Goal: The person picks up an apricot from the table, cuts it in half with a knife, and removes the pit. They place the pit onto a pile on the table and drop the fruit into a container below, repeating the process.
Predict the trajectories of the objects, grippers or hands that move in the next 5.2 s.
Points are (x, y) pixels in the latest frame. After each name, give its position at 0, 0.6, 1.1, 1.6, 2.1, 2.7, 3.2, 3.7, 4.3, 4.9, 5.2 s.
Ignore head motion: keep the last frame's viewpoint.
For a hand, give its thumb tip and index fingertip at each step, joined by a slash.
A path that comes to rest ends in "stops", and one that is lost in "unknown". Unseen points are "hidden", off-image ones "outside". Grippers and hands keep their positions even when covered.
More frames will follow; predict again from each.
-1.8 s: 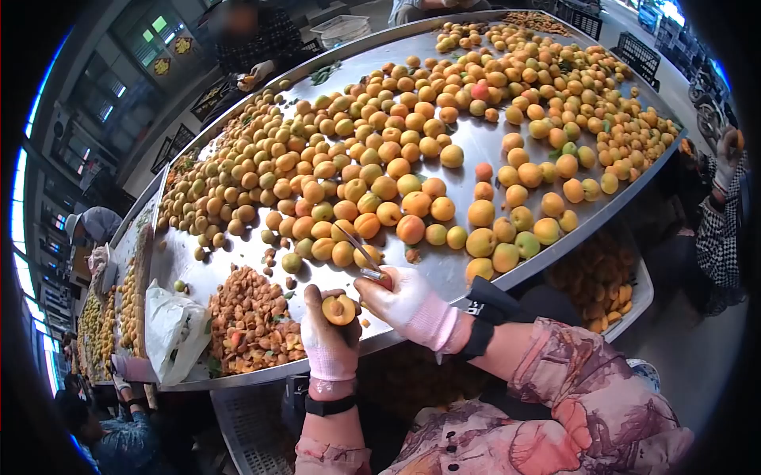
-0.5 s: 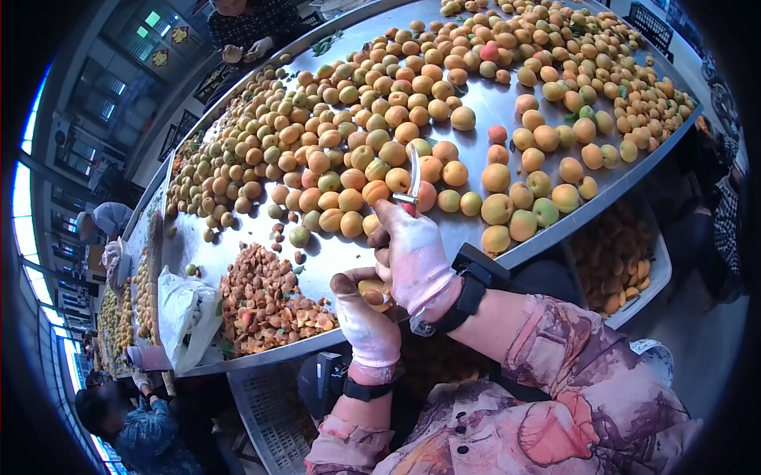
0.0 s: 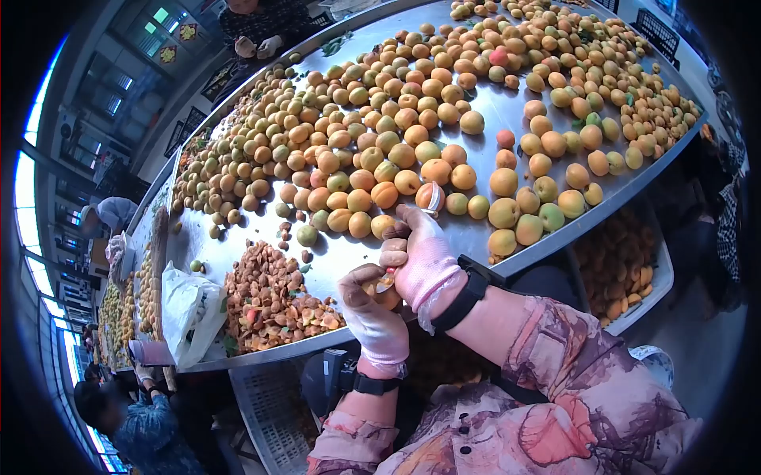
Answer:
red-handled paring knife: (430, 207) (333, 272) (412, 193) (363, 263) (360, 254) (362, 259) (352, 276) (345, 301) (337, 300) (338, 293) (344, 301)
yellow-orange apricot half: (383, 292) (366, 307) (424, 377) hidden hidden hidden hidden hidden hidden hidden hidden
orange apricot with red blush: (429, 198) (429, 198) (421, 201) (341, 282) (342, 280) (336, 283) (336, 290) (324, 307) (302, 318) (304, 304) (304, 309)
left hand: (347, 292)/(374, 270) (297, 287)/(359, 255) (403, 310)/(414, 310) (340, 275)/(350, 255) (326, 273)/(343, 251) (305, 273)/(330, 252) (294, 279)/(334, 265) (284, 298)/(328, 280) (271, 298)/(318, 273) (260, 297)/(304, 258) (260, 299)/(296, 257)
right hand: (404, 203)/(402, 219) (355, 286)/(354, 269) (426, 209)/(433, 192) (370, 288)/(369, 249) (372, 277)/(385, 265) (372, 286)/(384, 275) (372, 299)/(374, 284) (361, 313)/(366, 296) (356, 340)/(354, 344) (361, 315)/(361, 301) (371, 317)/(371, 302)

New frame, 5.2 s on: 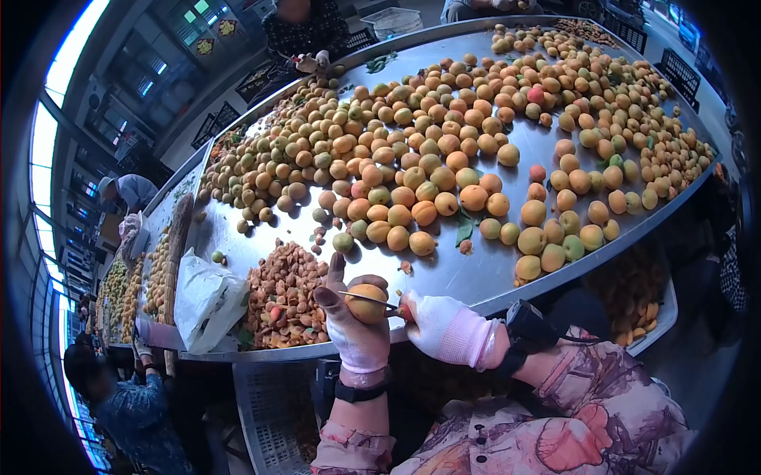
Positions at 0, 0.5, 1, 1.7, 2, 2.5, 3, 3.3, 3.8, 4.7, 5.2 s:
red-handled paring knife: (384, 305) (393, 290) (403, 294) (402, 287) (401, 287) (402, 288) (416, 271) (398, 317) (446, 228) (430, 243) (417, 257)
orange apricot with red blush: (366, 303) (375, 285) (380, 286) (381, 279) (376, 276) (363, 276) (404, 287) (410, 302) (439, 277) (419, 293) (411, 303)
brown apricot pit: hidden hidden hidden hidden hidden hidden hidden hidden (435, 274) (418, 291) (409, 299)
left hand: (311, 292)/(342, 259) (364, 296)/(369, 256) (387, 296)/(348, 259) (380, 285)/(375, 262) (389, 282)/(372, 263) (379, 283)/(350, 260) (395, 285)/(399, 265) (423, 307)/(410, 277) (459, 344)/(463, 333) (414, 301)/(413, 286) (385, 285)/(409, 284)
right hand: (408, 323)/(410, 309) (413, 309)/(416, 297) (417, 307)/(421, 294) (419, 296)/(421, 283) (416, 304)/(421, 286) (424, 298)/(423, 281) (408, 290)/(416, 277) (403, 315)/(407, 288) (436, 251)/(427, 264) (423, 266)/(417, 286) (412, 282)/(409, 283)

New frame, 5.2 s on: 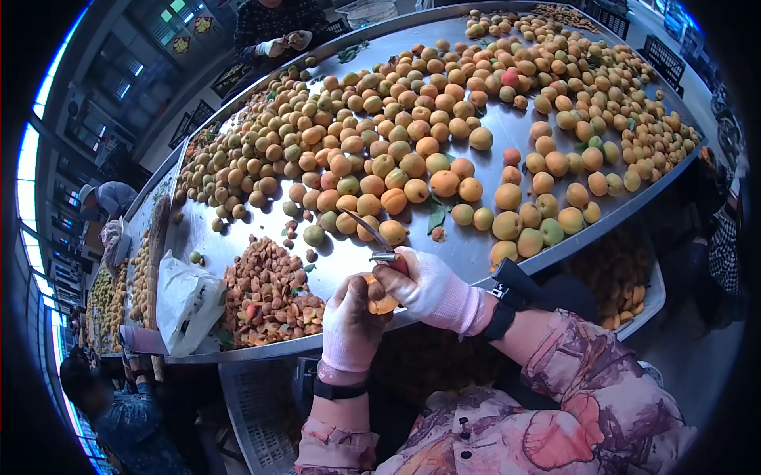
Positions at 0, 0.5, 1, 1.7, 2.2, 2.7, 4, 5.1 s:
red-handled paring knife: (382, 247) (379, 241) (381, 234) (389, 224) (371, 275) (360, 287) (381, 255) (371, 286)
orange apricot with red blush: (378, 294) (367, 261) (380, 270) (386, 305) (339, 271) (345, 271) (344, 286) (352, 284)
brown apricot pit: (376, 291) hidden hidden (385, 238) (381, 259) stops
left hand: (350, 278)/(376, 276) (354, 276)/(357, 268) (385, 284)/(363, 260) (374, 302)/(373, 279) (332, 278)/(340, 265) (332, 285)/(342, 267) (336, 289)/(348, 269) (343, 293)/(347, 266)
right hand: (377, 273)/(376, 275) (371, 265)/(385, 258) (382, 268)/(389, 255) (392, 253)/(390, 248) (399, 288)/(395, 273) (391, 292)/(383, 271) (404, 272)/(401, 261) (403, 297)/(395, 278)

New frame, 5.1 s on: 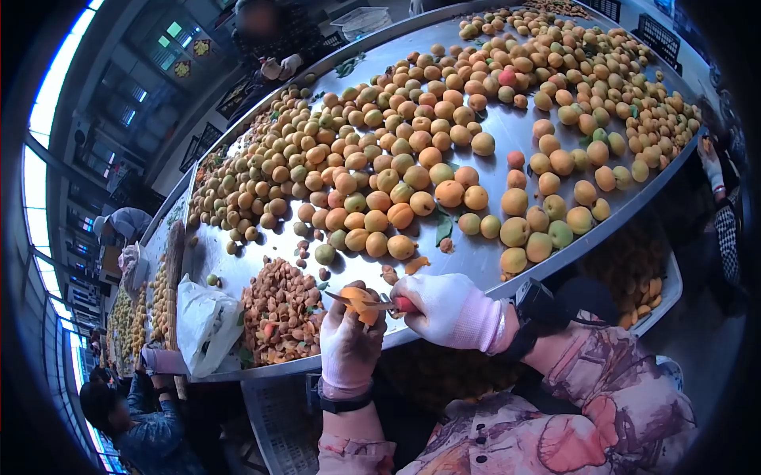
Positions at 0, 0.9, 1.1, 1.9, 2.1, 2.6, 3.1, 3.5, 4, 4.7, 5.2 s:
red-handled paring knife: (378, 305) (379, 305) (384, 303) (389, 301) (397, 281) (381, 304) (383, 301) (381, 299) (381, 298) (393, 278) (385, 279)
orange apricot with red blush: (359, 304) (354, 315) (355, 309) (362, 312) (353, 314) (355, 297) (346, 301) (348, 293) (343, 295) (358, 305) hidden
left hand: (350, 314)/(354, 286) (352, 328)/(354, 297) (352, 326)/(355, 295) (352, 329)/(359, 298) (341, 327)/(351, 299) (347, 310)/(352, 285) (343, 313)/(343, 292) (351, 305)/(349, 288) (342, 303)/(337, 283) (356, 317)/(350, 288) outside
right hand: (410, 314)/(400, 296) (410, 311)/(410, 296) (407, 320)/(405, 310) (424, 305)/(426, 294) (424, 297)/(425, 283) (411, 315)/(411, 302) (413, 312)/(416, 298) (406, 315)/(404, 301) (408, 314)/(410, 299) (416, 299)/(418, 288) (408, 299)/(414, 288)

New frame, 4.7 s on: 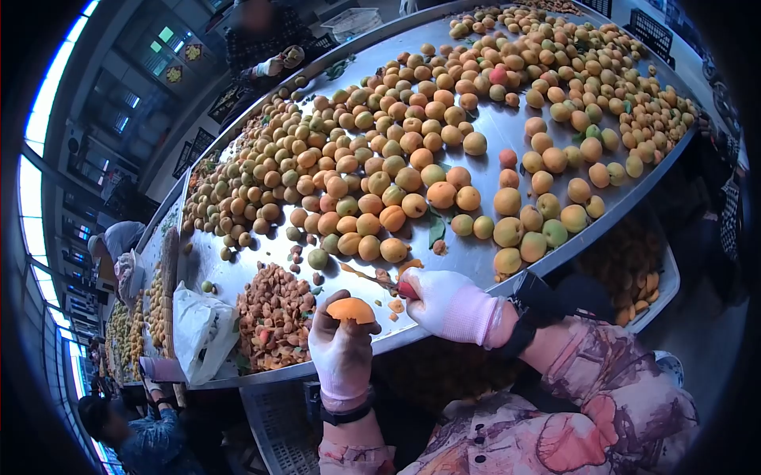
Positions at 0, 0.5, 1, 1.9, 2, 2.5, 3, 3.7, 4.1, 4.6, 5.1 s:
red-handled paring knife: (385, 283) (377, 284) (379, 279) (382, 272) (382, 272) (385, 270) (397, 261) (379, 322) (379, 318) (379, 327) (377, 325)
orange apricot with red blush: (351, 311) hidden hidden hidden hidden hidden (379, 329) (348, 307) (350, 310) (356, 316) (365, 333)
left hand: (348, 323)/(343, 294) outside unknown

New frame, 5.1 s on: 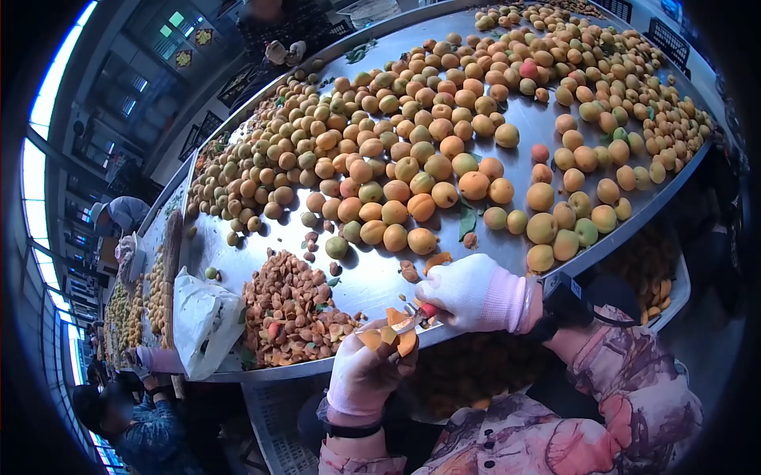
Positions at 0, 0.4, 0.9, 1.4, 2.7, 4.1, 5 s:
red-handled paring knife: (409, 323) (416, 283) (448, 225) (475, 198) (426, 271) (407, 283) (410, 285)
orange apricot with red blush: (402, 332) (431, 373) hidden hidden hidden hidden hidden
yellow-green apricot: (396, 236) (396, 236) (396, 236) (396, 236) (409, 278) (383, 278) (387, 280)
left hand: (380, 341)/(403, 331) (428, 379)/(430, 358) (426, 292)/(416, 266) (432, 314)/(427, 308) (416, 288)/(402, 253) (374, 293)/(382, 258) (408, 299)/(349, 247)
right hand: (435, 306)/(432, 294) (453, 284)/(449, 272) (479, 244)/(480, 237) (491, 217)/(493, 211) (440, 294)/(441, 287) (424, 312)/(426, 313) (430, 307)/(433, 301)

